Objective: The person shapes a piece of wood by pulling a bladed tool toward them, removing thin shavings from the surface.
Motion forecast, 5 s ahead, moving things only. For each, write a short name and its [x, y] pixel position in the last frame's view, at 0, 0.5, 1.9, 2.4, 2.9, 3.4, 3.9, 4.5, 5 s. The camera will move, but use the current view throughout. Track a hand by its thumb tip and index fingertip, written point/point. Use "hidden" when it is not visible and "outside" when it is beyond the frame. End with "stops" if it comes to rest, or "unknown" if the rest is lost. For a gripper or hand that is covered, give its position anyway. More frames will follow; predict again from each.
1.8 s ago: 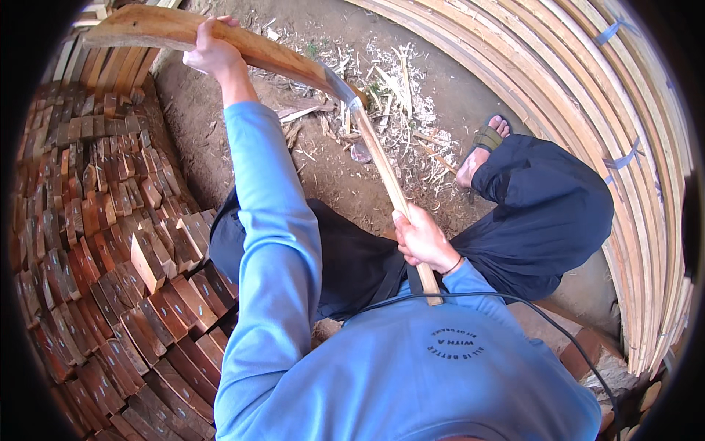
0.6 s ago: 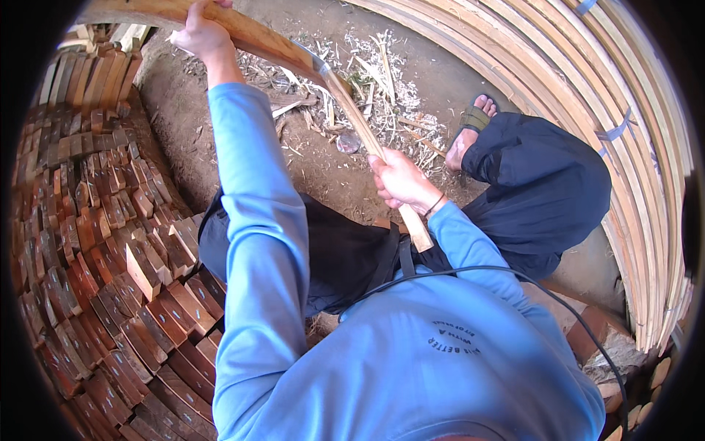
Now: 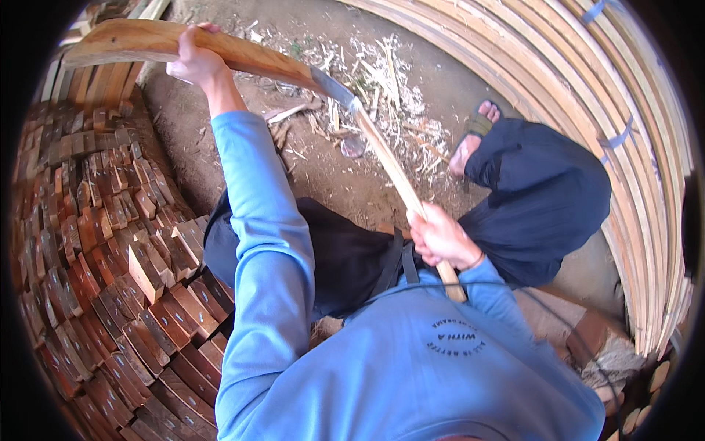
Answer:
long brown wooden piece: [231, 53] [257, 32] [248, 35] [224, 54] [239, 42] [226, 49] [230, 50] [225, 53] [237, 34]
wooden-handled metal blade: [388, 162] [383, 144] [373, 139] [378, 152] [372, 142] [380, 147] [375, 144] [382, 154] [381, 146]
left hand: [189, 30]/[194, 26] [214, 5]/[220, 4] [213, 9]/[218, 5] [185, 27]/[189, 24] [201, 13]/[208, 9] [188, 27]/[195, 25] [195, 27]/[201, 25] [186, 32]/[195, 28] [206, 9]/[213, 6]
right hand: [409, 214]/[411, 226] [394, 177]/[395, 188] [384, 174]/[386, 186] [393, 185]/[397, 199] [378, 172]/[386, 185] [397, 184]/[399, 196] [389, 176]/[392, 183] [396, 189]/[402, 200] [393, 180]/[398, 192]

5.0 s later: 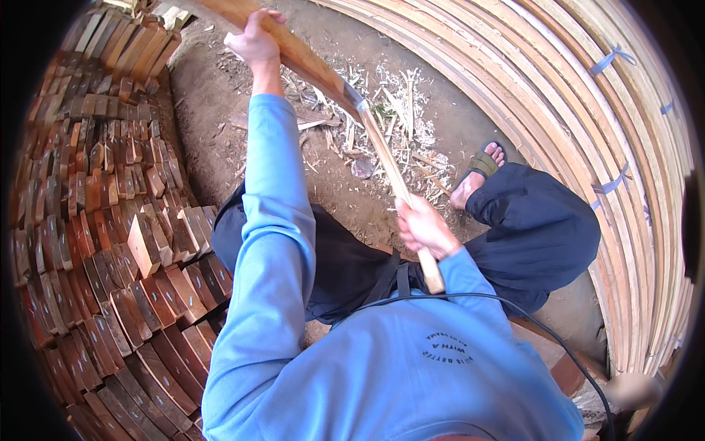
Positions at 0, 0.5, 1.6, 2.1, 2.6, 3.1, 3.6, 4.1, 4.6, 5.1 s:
long brown wooden piece: [282, 42] [260, 61] [275, 47] [270, 53] [282, 50] [293, 42] [268, 58] [289, 47] [281, 44] [273, 56]
wooden-handled metal blade: [391, 169] [390, 181] [387, 175] [380, 174] [397, 185] [387, 170] [393, 187] [388, 167] [391, 172] [386, 182]
left hand: [261, 11]/[267, 9] [230, 32]/[239, 31] [247, 15]/[252, 17] [236, 25]/[242, 24] [249, 13]/[256, 14] [266, 5]/[267, 6] [238, 26]/[246, 26] [260, 13]/[261, 11] [256, 13]/[259, 10] [242, 24]/[247, 23]
right hand: [398, 201]/[401, 213] [401, 218]/[403, 227] [390, 212]/[394, 220] [385, 205]/[387, 216] [402, 222]/[403, 229] [387, 203]/[390, 213] [402, 224]/[404, 236] [394, 201]/[394, 210] [397, 206]/[398, 215] [392, 212]/[392, 224]

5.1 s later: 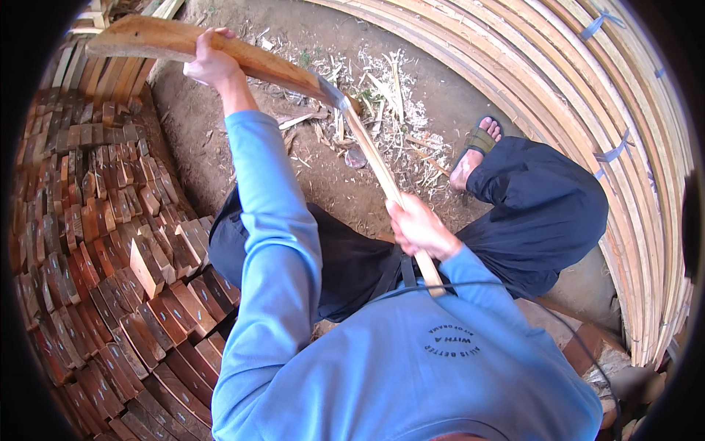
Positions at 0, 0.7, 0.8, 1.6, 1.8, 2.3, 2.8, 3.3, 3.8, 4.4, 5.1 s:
long brown wooden piece: [245, 58] [231, 63] [233, 64] [261, 48] [247, 61] [255, 53] [255, 52] [239, 59] [249, 60] [246, 54] [244, 57]
wooden-handled metal blade: [379, 171] [381, 169] [382, 170] [378, 157] [384, 169] [373, 157] [376, 155] [382, 166] [376, 158] [385, 166] [387, 172]
left hand: [207, 32]/[213, 29] [197, 40]/[202, 36] [196, 41]/[201, 38] [225, 18]/[223, 17] [211, 34]/[217, 32] [219, 25]/[224, 22] [221, 22]/[228, 19] [205, 33]/[209, 30] [211, 38]/[215, 35] [213, 25]/[223, 23] [207, 30]/[214, 29]
right hand: [389, 201]/[391, 213] [394, 204]/[397, 218] [397, 205]/[401, 220] [389, 189]/[391, 201] [393, 202]/[397, 215] [381, 188]/[385, 199] [386, 188]/[389, 196] [393, 197]/[398, 209] [385, 192]/[389, 202] [396, 201]/[400, 213] [396, 206]/[400, 217]

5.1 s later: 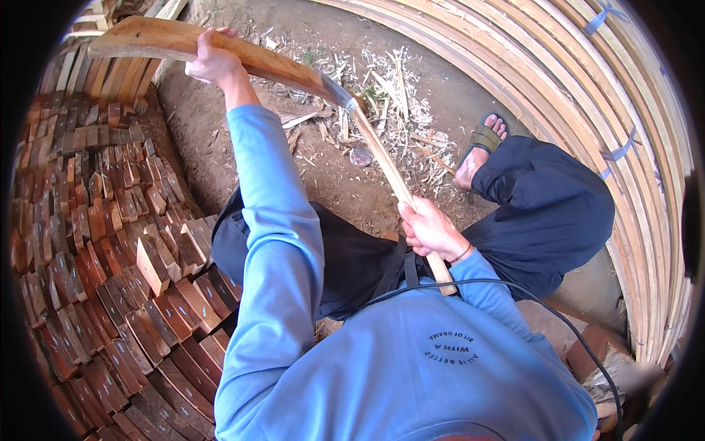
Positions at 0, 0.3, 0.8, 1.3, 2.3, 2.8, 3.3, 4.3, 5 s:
long brown wooden piece: [246, 57] [231, 70] [238, 62] [248, 56] [243, 64] [248, 54] [258, 50] [270, 33] [240, 53]
wooden-handled metal blade: [390, 170] [386, 174] [376, 156] [393, 166] [385, 172] [384, 160] [375, 155] [383, 150] [372, 153]
left hand: [207, 31]/[214, 30] [191, 47]/[196, 45] [201, 45]/[206, 42] [212, 29]/[216, 29] [203, 37]/[207, 38] [210, 27]/[215, 28] [217, 17]/[221, 20] outside [200, 31]/[207, 30]
right hand: [400, 205]/[403, 215] [400, 208]/[399, 222] [388, 185]/[391, 200] [404, 201]/[408, 212] [392, 200]/[396, 212] [392, 192]/[396, 202] [378, 184]/[384, 196] [388, 177]/[394, 188] [377, 182]/[382, 191]

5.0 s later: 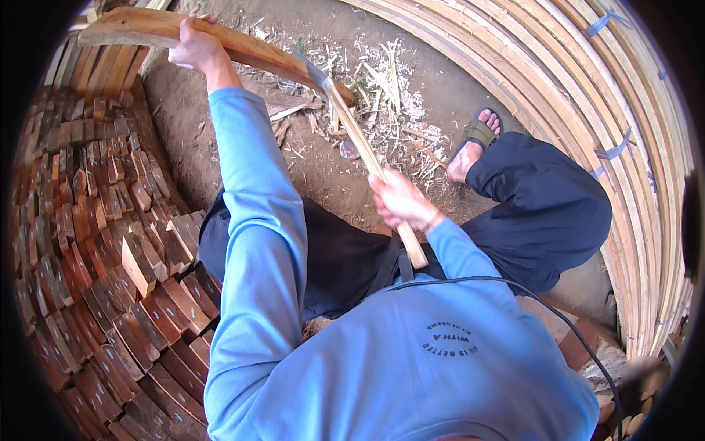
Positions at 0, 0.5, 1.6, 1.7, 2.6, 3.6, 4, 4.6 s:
long brown wooden piece: [230, 45] [220, 57] [224, 53] [226, 49] [226, 52] [223, 57] [235, 47] [217, 61]
left hand: [191, 21]/[198, 21] [180, 35]/[187, 33] [183, 30]/[192, 29] [187, 25]/[196, 23] [189, 27]/[197, 27] [185, 33]/[192, 30] [204, 15]/[209, 14] [180, 41]/[188, 38]
right hand: [370, 179]/[375, 189] [371, 185]/[373, 194] [372, 188]/[376, 197] [364, 175]/[368, 184] [374, 189]/[377, 198] [385, 193]/[390, 203] [379, 174]/[381, 183] [379, 189]/[382, 198]

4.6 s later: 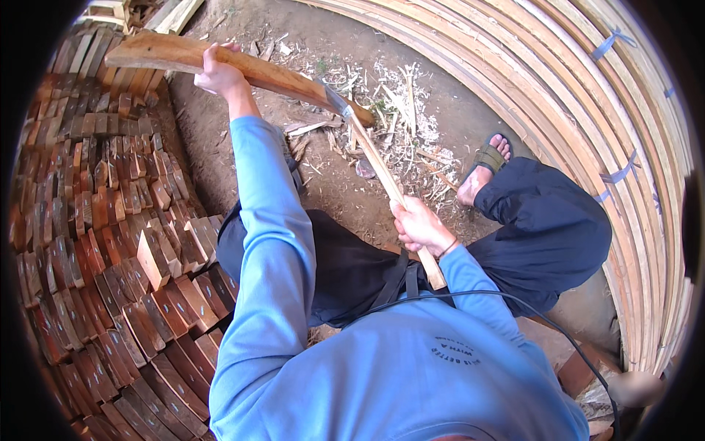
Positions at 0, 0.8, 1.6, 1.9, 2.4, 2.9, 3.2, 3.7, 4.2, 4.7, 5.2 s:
long brown wooden piece: [248, 69] [255, 60] [261, 64] [268, 56] [258, 63] [266, 62] [273, 56] [293, 52] [276, 44] [278, 40] [267, 53]
wooden-handled metal blade: [383, 174] [384, 169] [378, 168] [379, 165] [380, 182] [375, 163] [381, 162] [390, 166] [391, 178] [382, 155] [384, 179]
left hand: [214, 47]/[221, 44] [222, 32]/[227, 30] [226, 37]/[229, 35] [233, 23]/[236, 22] [224, 33]/[229, 32] [231, 35]/[236, 34] [231, 23]/[236, 26] [252, 4]/[258, 6] [234, 6]/[241, 7] [239, 1]/[245, 5] [229, 21]/[234, 22]
right hand: [392, 205]/[394, 214] [394, 197]/[393, 207] [383, 196]/[386, 204] [385, 195]/[389, 204] [382, 212]/[387, 221] [382, 193]/[384, 203] [385, 193]/[389, 204] [394, 197]/[397, 206] [394, 206]/[395, 217] [386, 189]/[392, 200] [385, 207]/[389, 216]

